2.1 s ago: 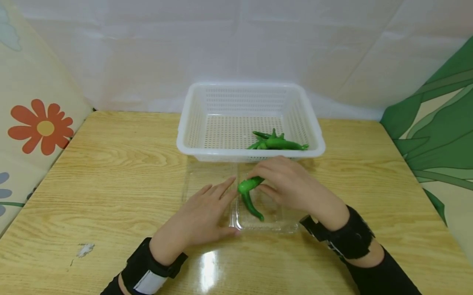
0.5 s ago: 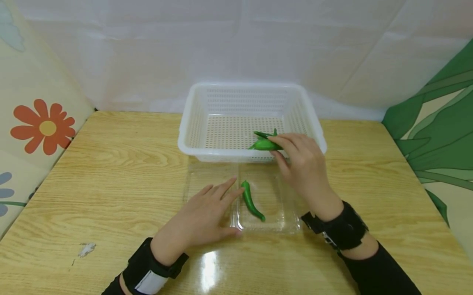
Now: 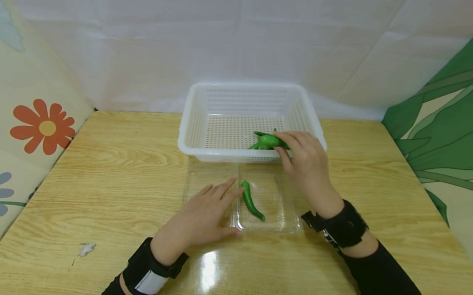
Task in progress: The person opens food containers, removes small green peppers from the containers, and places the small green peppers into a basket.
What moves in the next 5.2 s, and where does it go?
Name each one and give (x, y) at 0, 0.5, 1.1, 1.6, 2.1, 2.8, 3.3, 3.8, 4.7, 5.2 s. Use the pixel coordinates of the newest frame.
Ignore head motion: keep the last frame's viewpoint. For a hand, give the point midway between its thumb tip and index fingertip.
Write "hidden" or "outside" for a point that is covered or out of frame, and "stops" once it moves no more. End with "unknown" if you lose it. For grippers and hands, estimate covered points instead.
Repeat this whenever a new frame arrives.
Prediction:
right hand: (286, 140) (289, 140) (292, 138) (291, 139) (291, 139) (289, 141) (279, 154) (272, 165) (265, 189) (261, 194)

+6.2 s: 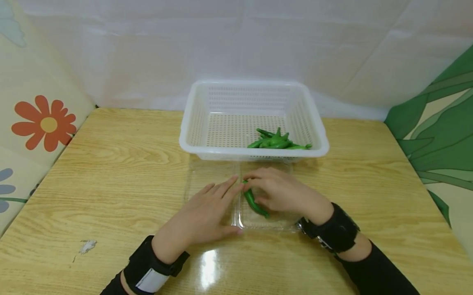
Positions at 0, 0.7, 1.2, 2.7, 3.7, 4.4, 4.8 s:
curved green pepper: (253, 202) (252, 202) (252, 204) (256, 200) (257, 194) (254, 177) (254, 169)
right hand: (259, 196) (260, 194) (260, 198) (266, 197) (271, 191) (269, 177) (268, 167)

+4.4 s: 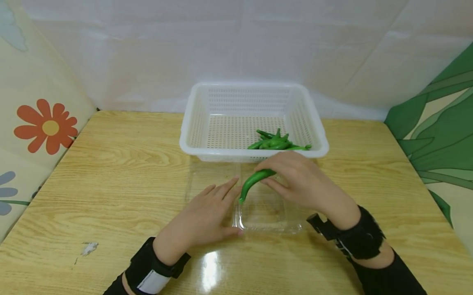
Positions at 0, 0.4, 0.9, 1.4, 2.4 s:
curved green pepper: (254, 178) (254, 170) (268, 144) (281, 135) (287, 139)
right hand: (269, 178) (268, 168) (285, 145) (300, 136) (301, 137)

